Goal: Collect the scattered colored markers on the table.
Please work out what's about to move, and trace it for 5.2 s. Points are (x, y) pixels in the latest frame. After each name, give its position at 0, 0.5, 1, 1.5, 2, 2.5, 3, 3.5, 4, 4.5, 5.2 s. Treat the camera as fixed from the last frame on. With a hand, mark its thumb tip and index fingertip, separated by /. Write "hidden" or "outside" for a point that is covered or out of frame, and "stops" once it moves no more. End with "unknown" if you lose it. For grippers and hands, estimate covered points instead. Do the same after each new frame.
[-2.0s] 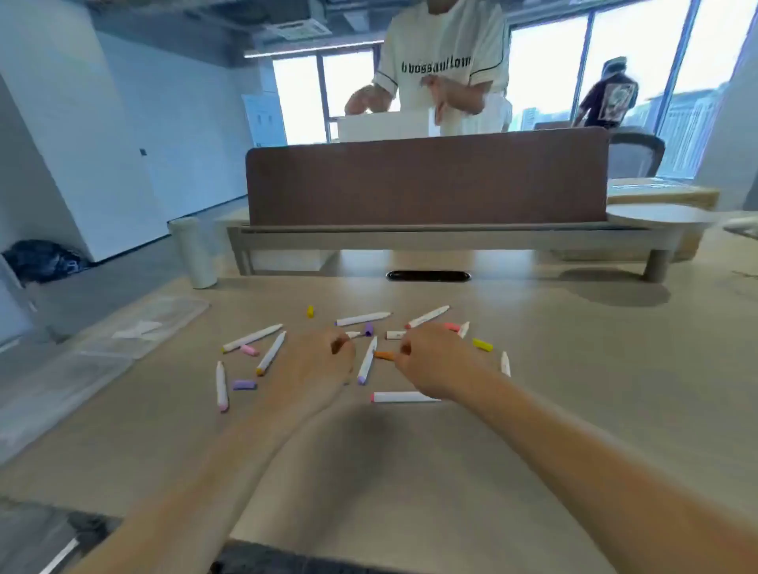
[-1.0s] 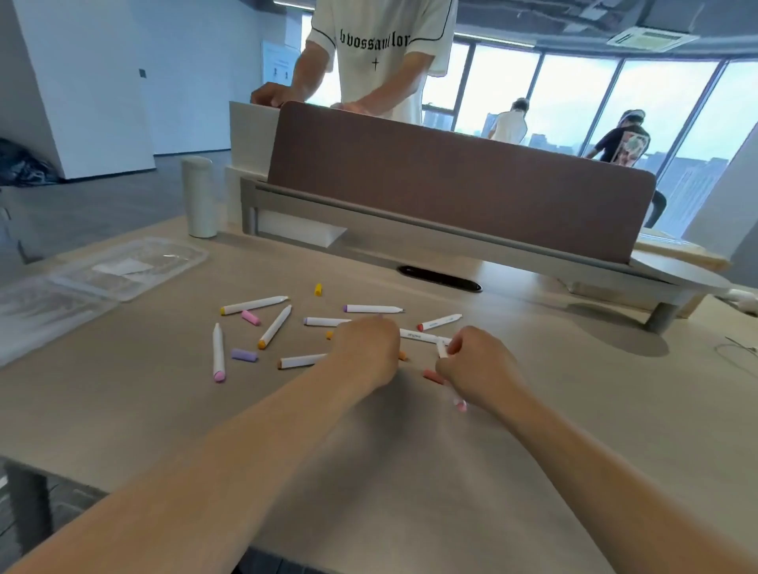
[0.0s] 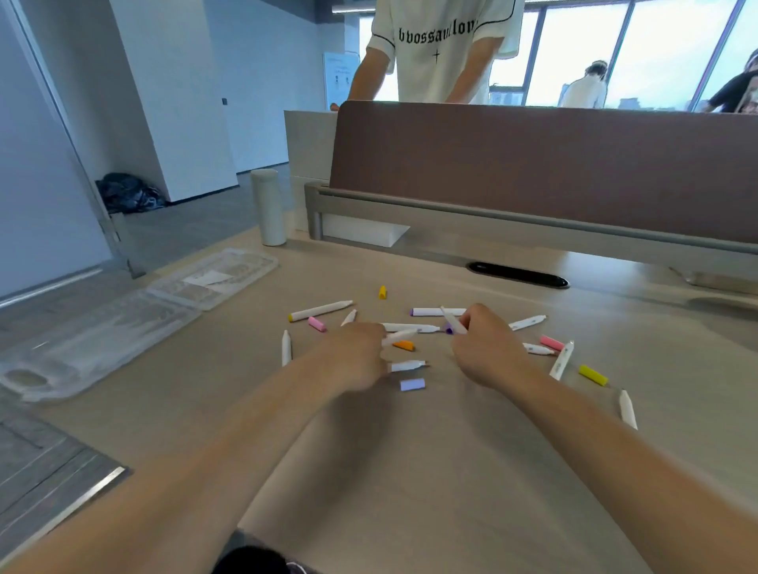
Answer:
white marker with pink end: (285, 350) (285, 350) (285, 350) (277, 335) hidden hidden hidden hidden hidden hidden hidden
white marker with orange end: (348, 318) (348, 318) (348, 318) (341, 325) (360, 270) (384, 280) (428, 279) (481, 289) hidden hidden hidden
white marker with lavender end: (410, 328) (410, 328) (410, 328) (410, 328) (410, 328) (410, 328) (410, 328) (410, 328) (433, 314) hidden hidden
white marker with light pink end: (398, 337) (353, 299) (281, 321) hidden hidden hidden hidden hidden hidden hidden hidden
white marker with coral end: (455, 323) (427, 313) (324, 312) hidden hidden hidden hidden hidden hidden hidden hidden
white marker with dusty rose end: (535, 349) (535, 349) (535, 349) (535, 349) (535, 349) (535, 349) (535, 349) (535, 349) (535, 349) (497, 341) (501, 347)
left hand: (387, 357)/(379, 346) (333, 320)/(340, 317) (286, 343)/(270, 351) (283, 356)/(269, 356) (288, 295)/(286, 298) (315, 307)/(309, 299) (350, 287)/(343, 280) (398, 309)/(395, 308) (406, 323)/(399, 315) (427, 299)/(423, 296) (420, 315)/(421, 305)
right hand: (462, 334)/(457, 328) (431, 322)/(430, 322) (333, 327)/(343, 328) (339, 323)/(343, 340) (354, 276)/(358, 296) (382, 293)/(377, 285) (426, 296)/(429, 303) (482, 307)/(476, 305) (505, 329)/(509, 330) (509, 334)/(509, 333) (502, 338)/(502, 334)

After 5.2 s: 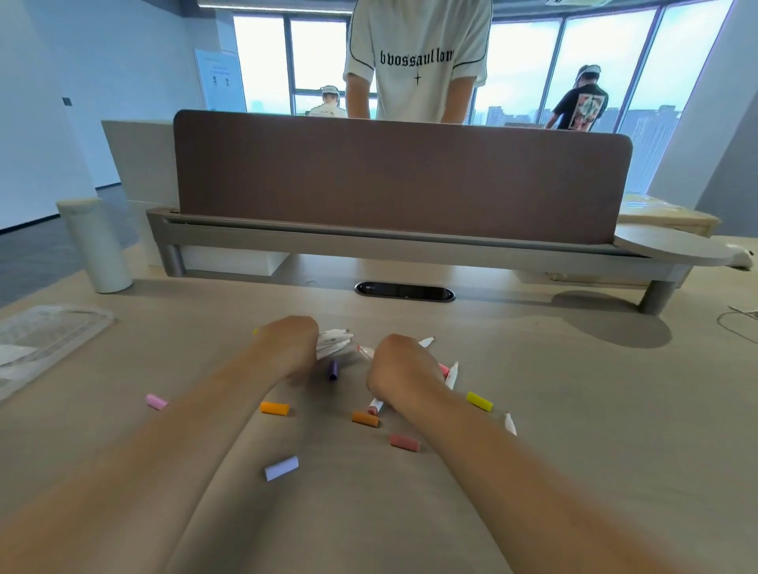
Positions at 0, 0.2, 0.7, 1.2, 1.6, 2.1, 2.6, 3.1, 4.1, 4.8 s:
white marker with red end: (424, 343) (424, 343) (424, 343) (395, 368) (464, 366) hidden hidden hidden hidden hidden
white marker with dusty rose end: (378, 404) (391, 392) hidden hidden hidden hidden hidden hidden hidden hidden
white marker with lemon yellow end: (451, 378) (451, 378) (451, 378) (451, 378) (451, 378) (440, 405) (488, 387) (634, 458) hidden hidden
white marker with red-orange end: (510, 425) (510, 425) (510, 425) (510, 425) (510, 425) (510, 425) (510, 425) (521, 477) hidden hidden
left hand: (300, 361)/(302, 347) (302, 356)/(302, 344) (339, 336)/(332, 332) (342, 342)/(333, 336) (381, 356)/(371, 349) (386, 363)/(373, 344) (398, 368)/(390, 349) (514, 455)/(507, 479) unknown
right hand: (389, 376)/(387, 375) (395, 368)/(392, 374) (408, 342)/(414, 346) (392, 354)/(395, 357) (461, 367)/(472, 376) (442, 386)/(447, 394) (482, 363)/(493, 381) (623, 427)/(638, 449) unknown

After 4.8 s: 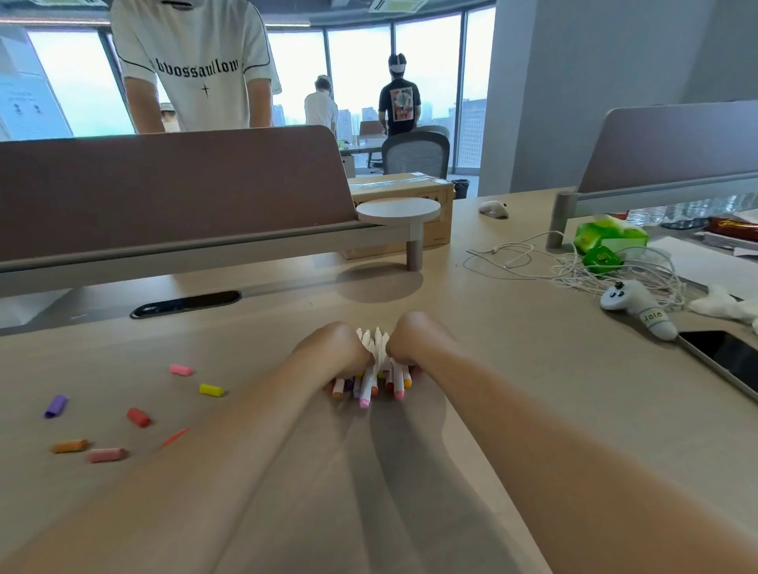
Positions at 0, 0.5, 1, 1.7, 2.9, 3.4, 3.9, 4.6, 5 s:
left hand: (366, 373)/(367, 393) (331, 351)/(313, 374) (157, 435)/(151, 440) (107, 419)/(122, 399) (27, 438)/(61, 425) (85, 415)/(75, 420) (39, 405)/(59, 406) outside outside
right hand: (402, 348)/(403, 357) (385, 347)/(391, 362) (224, 413)/(231, 409) (196, 393)/(203, 386) (115, 394)/(130, 396) (172, 364)/(174, 361) (167, 379)/(175, 368) (41, 401)/(50, 409) (57, 419)/(48, 425)

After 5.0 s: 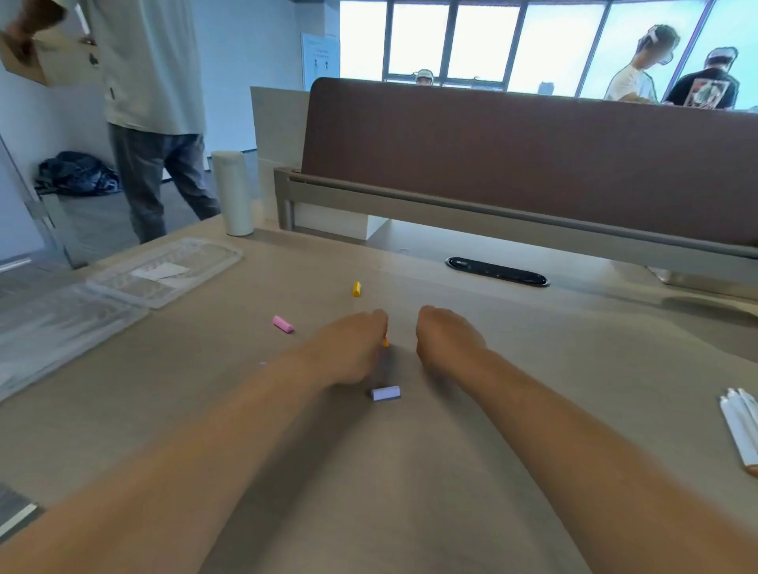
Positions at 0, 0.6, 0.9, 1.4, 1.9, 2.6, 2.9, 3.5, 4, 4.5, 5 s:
pink cap: (283, 324) (283, 324) (283, 324) (282, 325) (282, 325) (332, 294) hidden hidden hidden hidden hidden
violet cap: (276, 372) (276, 372) (276, 372) (276, 372) (276, 373) (286, 304) (318, 288) (325, 303) hidden hidden hidden
lavender cap: (386, 393) (393, 392) (392, 389) (273, 351) (272, 359) hidden hidden hidden hidden hidden hidden
left hand: (374, 341)/(377, 335) (396, 384)/(385, 377) (394, 384)/(380, 386) (279, 366)/(261, 361) (281, 367)/(267, 365) (289, 303)/(291, 309) (319, 284)/(321, 290) (327, 298)/(326, 304) (502, 364)/(498, 370) outside outside
right hand: (437, 339)/(431, 341) (439, 368)/(441, 377) (433, 367)/(428, 367) (313, 346)/(330, 347) (276, 313)/(290, 313) (334, 291)/(335, 284) (364, 281)/(361, 277) (356, 312)/(356, 306) (536, 374)/(535, 372) outside outside

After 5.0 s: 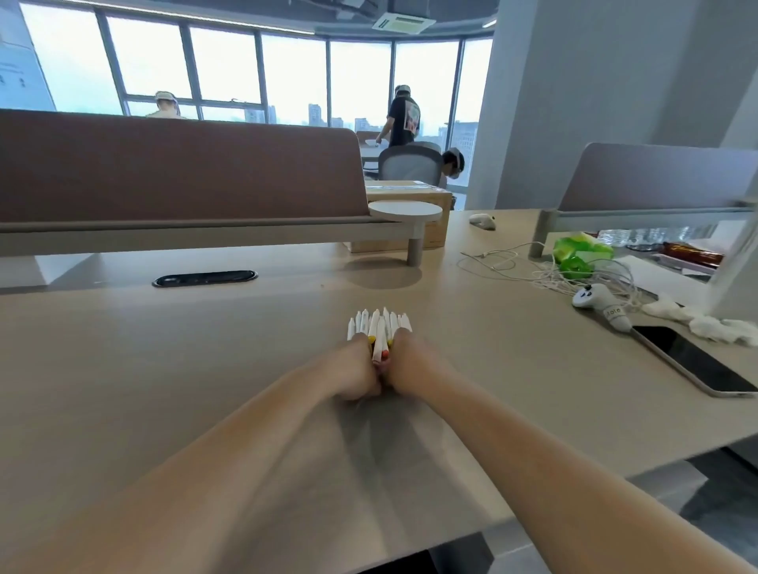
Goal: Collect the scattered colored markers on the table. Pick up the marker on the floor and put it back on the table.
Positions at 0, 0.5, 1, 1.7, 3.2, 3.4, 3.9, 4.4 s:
left hand: (376, 382)/(366, 359) (365, 387)/(367, 354) (366, 380)/(365, 357) (366, 363)/(363, 347) outside outside unknown
right hand: (390, 361)/(398, 358) (380, 382)/(389, 357) (389, 367)/(400, 345) (387, 377)/(392, 358) outside outside unknown

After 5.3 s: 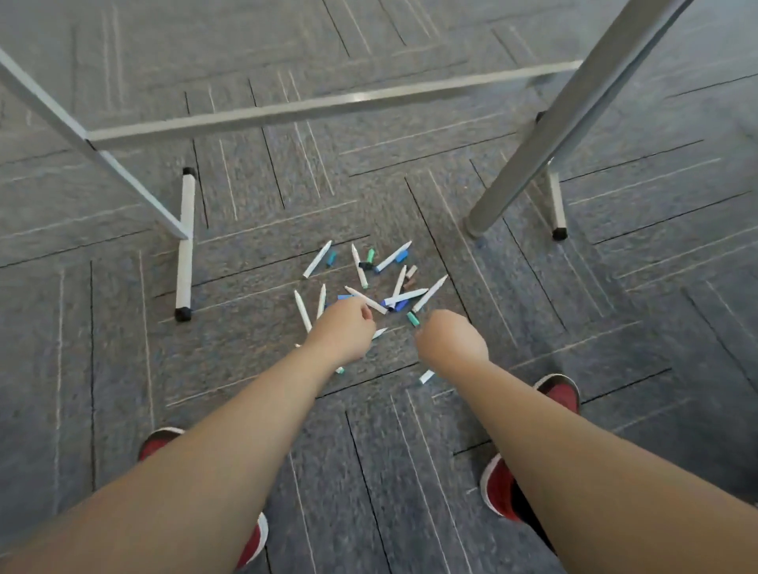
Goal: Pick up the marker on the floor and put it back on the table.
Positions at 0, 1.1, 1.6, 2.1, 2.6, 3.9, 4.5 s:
white marker: (428, 375) (406, 329) (361, 323) (333, 305) (316, 298) (432, 278) (433, 284)
white marker: (377, 334) (357, 322) (308, 348) (280, 317) hidden hidden hidden
white marker with teal end: (321, 359) (321, 359) (320, 361) (273, 315) hidden hidden hidden
white marker with royal blue end: (406, 296) (406, 296) (406, 296) (406, 296) (406, 296) (405, 297) (379, 272)
left hand: (363, 322)/(369, 330) (352, 330)/(347, 325) (319, 358)/(312, 366) (284, 324)/(276, 329) (304, 309)/(299, 317) (395, 294)/(387, 293) (382, 288)/(380, 288)
right hand: (430, 331)/(431, 338) (397, 342)/(404, 344) (362, 333)/(363, 334) (336, 314)/(335, 319) (325, 306)/(326, 310) (424, 286)/(427, 292) (430, 298)/(430, 301)

